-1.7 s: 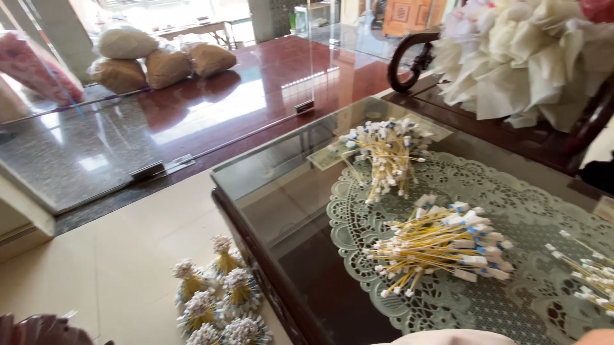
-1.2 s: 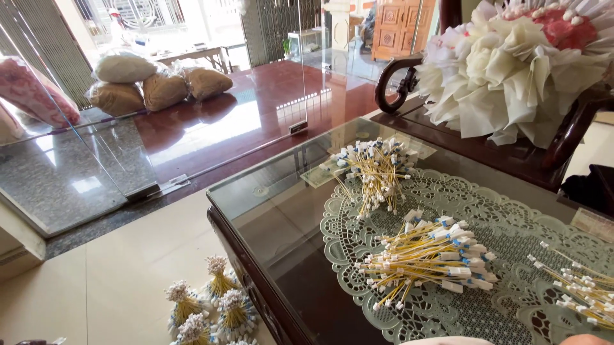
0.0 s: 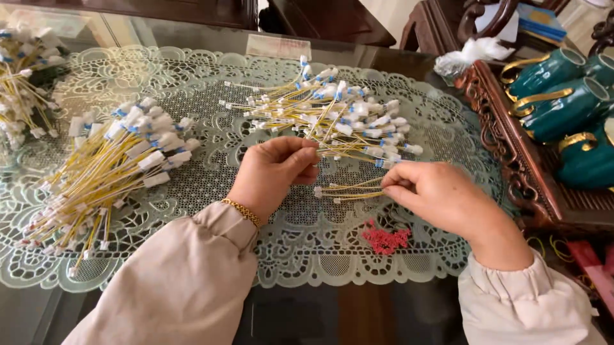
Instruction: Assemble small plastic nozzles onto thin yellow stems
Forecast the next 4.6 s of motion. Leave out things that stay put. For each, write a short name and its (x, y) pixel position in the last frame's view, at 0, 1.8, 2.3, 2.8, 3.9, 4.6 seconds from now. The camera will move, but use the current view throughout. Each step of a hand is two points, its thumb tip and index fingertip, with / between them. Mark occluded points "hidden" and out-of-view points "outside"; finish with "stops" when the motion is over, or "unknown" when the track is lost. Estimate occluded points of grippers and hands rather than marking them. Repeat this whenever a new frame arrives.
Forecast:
yellow stem with white connectors: (351, 156) hidden hidden hidden (341, 153) (340, 149)

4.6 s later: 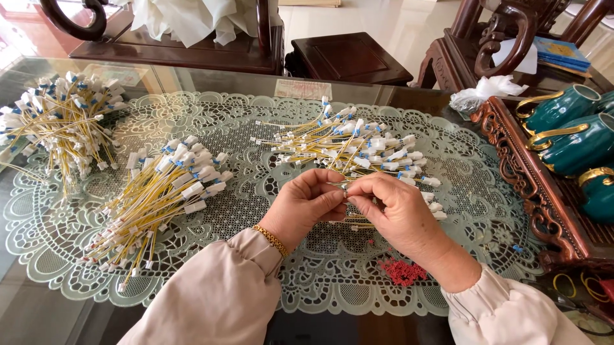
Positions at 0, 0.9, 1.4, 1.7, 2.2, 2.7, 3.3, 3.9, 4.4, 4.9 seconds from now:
yellow stem with white connectors: (347, 184) (348, 187) (348, 189) (352, 188) (375, 210) (369, 220) (369, 220) (369, 220) (369, 220) hidden
yellow stem with white connectors: hidden hidden hidden hidden hidden hidden (349, 154) (360, 187) (372, 191) (373, 193)
left hand: (342, 194)/(342, 181) (345, 197)/(338, 182) (346, 196)/(339, 182) (345, 196)/(338, 179) (349, 204)/(336, 187) (329, 203)/(326, 185) (324, 187)/(314, 167) (329, 177)/(330, 170) (339, 188)/(341, 182) (343, 192)/(347, 189)
right hand: (353, 196)/(350, 194) (353, 199)/(350, 199) (353, 199)/(351, 199) (357, 199)/(348, 198) (361, 205)/(357, 210) (359, 154)/(353, 152) (349, 134)/(350, 134) (375, 177)/(371, 175) (378, 232)/(374, 234) (367, 226)/(365, 230)

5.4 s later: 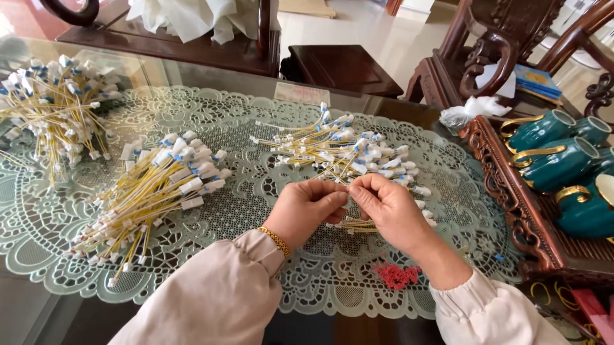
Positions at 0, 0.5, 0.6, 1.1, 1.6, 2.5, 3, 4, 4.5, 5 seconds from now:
yellow stem with white connectors: (351, 186) (367, 194) (368, 195) stops
tiny red plastic piece: hidden hidden hidden (351, 258) (351, 259) (358, 241) (356, 251) (352, 269) stops
right hand: (353, 186)/(348, 197) (357, 220)/(356, 230) (356, 239)/(358, 246) (362, 242)/(357, 246) (355, 253)/(354, 255) (362, 249)/(355, 242) (355, 253)/(353, 246) (381, 245)/(381, 248) (381, 243)/(381, 250) (379, 218)/(378, 226)

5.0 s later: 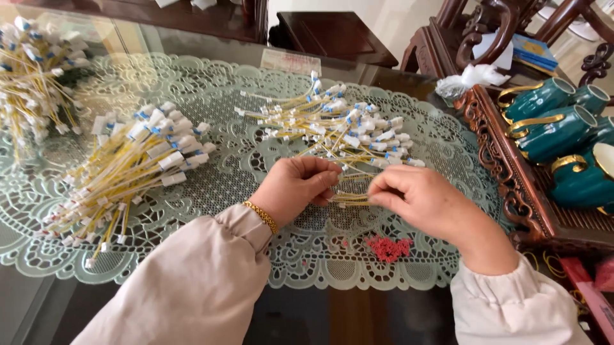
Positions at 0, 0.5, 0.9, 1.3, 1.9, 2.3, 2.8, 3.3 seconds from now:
yellow stem with white connectors: (363, 172) (365, 174) (362, 173) (357, 172) (354, 171) (358, 172) (341, 168) (348, 169)
tiny red plastic piece: (304, 263) (304, 263) (304, 263) (304, 263) (305, 263) (324, 221) (345, 174) (352, 172)
left hand: (335, 177)/(337, 174) (335, 178)/(337, 174) (331, 171)/(335, 167) (323, 165)/(331, 162) (327, 165)/(334, 164) (328, 165)/(334, 166) (326, 170)/(331, 164) (329, 170)/(332, 163)
right hand: (372, 190)/(371, 200) (388, 196)/(381, 200) (394, 189)/(382, 180) (414, 188)/(410, 180) (303, 267)/(311, 257) (298, 257)/(308, 260) (352, 172)/(343, 172) (359, 175)/(355, 171)

